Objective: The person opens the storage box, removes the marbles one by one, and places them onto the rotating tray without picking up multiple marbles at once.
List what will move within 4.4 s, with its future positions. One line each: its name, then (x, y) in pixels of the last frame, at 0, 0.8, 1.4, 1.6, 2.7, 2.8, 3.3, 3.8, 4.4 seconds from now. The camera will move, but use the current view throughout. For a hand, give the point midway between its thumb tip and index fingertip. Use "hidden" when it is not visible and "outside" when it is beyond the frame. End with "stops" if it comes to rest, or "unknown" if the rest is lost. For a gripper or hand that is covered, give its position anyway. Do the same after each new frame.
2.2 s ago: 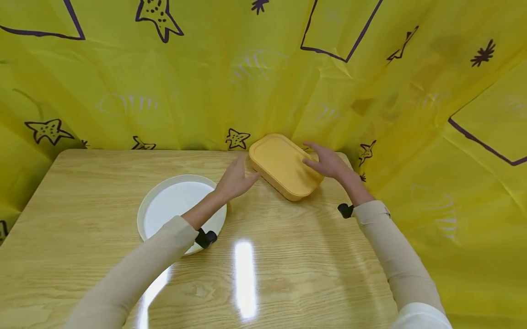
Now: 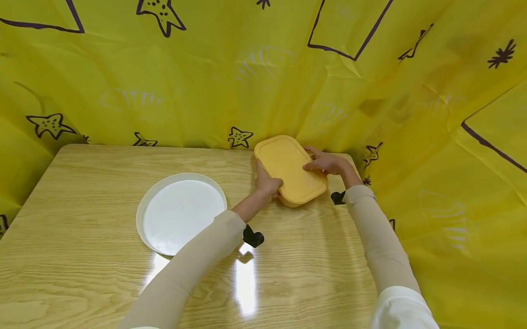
yellow storage box: (290, 176) (287, 181) (281, 184) (279, 187) (285, 198) (285, 199) (285, 202) (285, 208) (281, 215)
yellow box lid: (291, 169) (287, 173) (281, 176) (279, 178) (286, 191) (286, 192) (286, 195) (285, 202) (282, 211)
left hand: (273, 170) (267, 169) (261, 168) (261, 171) (263, 182) (262, 183) (260, 187) (259, 194) (257, 202)
right hand: (307, 156) (308, 163) (303, 169) (303, 172) (312, 181) (312, 182) (313, 185) (312, 192) (310, 200)

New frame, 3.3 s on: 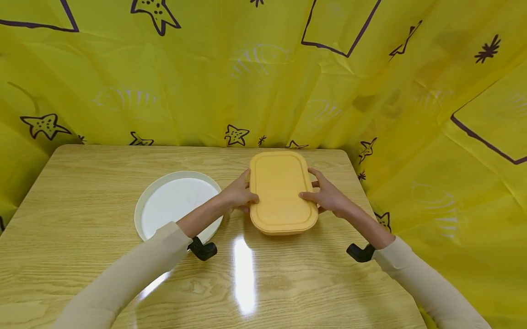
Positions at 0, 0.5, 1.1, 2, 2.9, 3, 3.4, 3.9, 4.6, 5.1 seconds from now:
yellow storage box: (282, 197) (281, 203) (277, 210) (274, 214) stops
yellow box lid: (282, 191) (281, 198) (278, 206) (275, 210) stops
left hand: (257, 183) (256, 190) (253, 198) (251, 203) (253, 204) (253, 204) (255, 204) (256, 216) (255, 231) (259, 230)
right hand: (309, 180) (308, 187) (306, 195) (302, 200) (304, 201) stops

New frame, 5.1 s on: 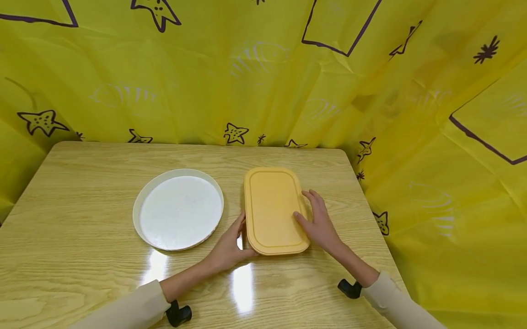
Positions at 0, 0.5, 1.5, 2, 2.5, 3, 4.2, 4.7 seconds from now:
yellow box lid: (276, 209) (276, 209) (276, 210) (279, 207) (284, 204) (298, 185) (347, 183) (349, 197)
right hand: (301, 204) (275, 240) (273, 248) (278, 244) (291, 235) (310, 216) (376, 201) (381, 213)

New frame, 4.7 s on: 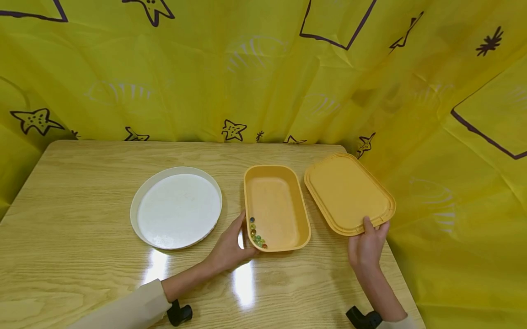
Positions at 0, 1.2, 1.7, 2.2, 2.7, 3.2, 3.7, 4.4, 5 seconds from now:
yellow box lid: (349, 194) (340, 210) stops
left hand: (258, 227) (258, 227) (258, 227) (258, 227) (257, 227) (251, 226) (242, 223) (222, 228) (195, 233)
right hand: (381, 209) (365, 232) (361, 241) (362, 246) (360, 249) (359, 247) (350, 232) (323, 213) (296, 208)

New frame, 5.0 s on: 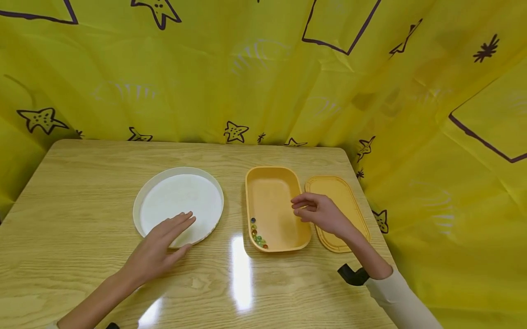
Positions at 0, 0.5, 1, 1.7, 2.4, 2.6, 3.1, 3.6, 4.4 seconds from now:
blue marble: (253, 220) (253, 220) (253, 220) (253, 220) (253, 220) (253, 220) (253, 220) (252, 220) (256, 196)
left hand: (197, 232) (181, 240) (180, 244) stops
right hand: (297, 209) (286, 205) (277, 200) (266, 207) (258, 218) (258, 219) (257, 221) (257, 221) (260, 198)

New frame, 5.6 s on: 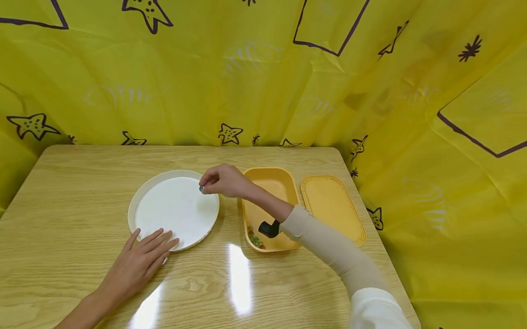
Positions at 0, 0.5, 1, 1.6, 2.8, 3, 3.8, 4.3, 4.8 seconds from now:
blue marble: (201, 188) (186, 191) (182, 192) (180, 201) stops
right hand: (204, 191) (189, 193) (185, 194) (184, 203) (184, 206) (184, 204) (210, 184) (246, 189) (257, 206)

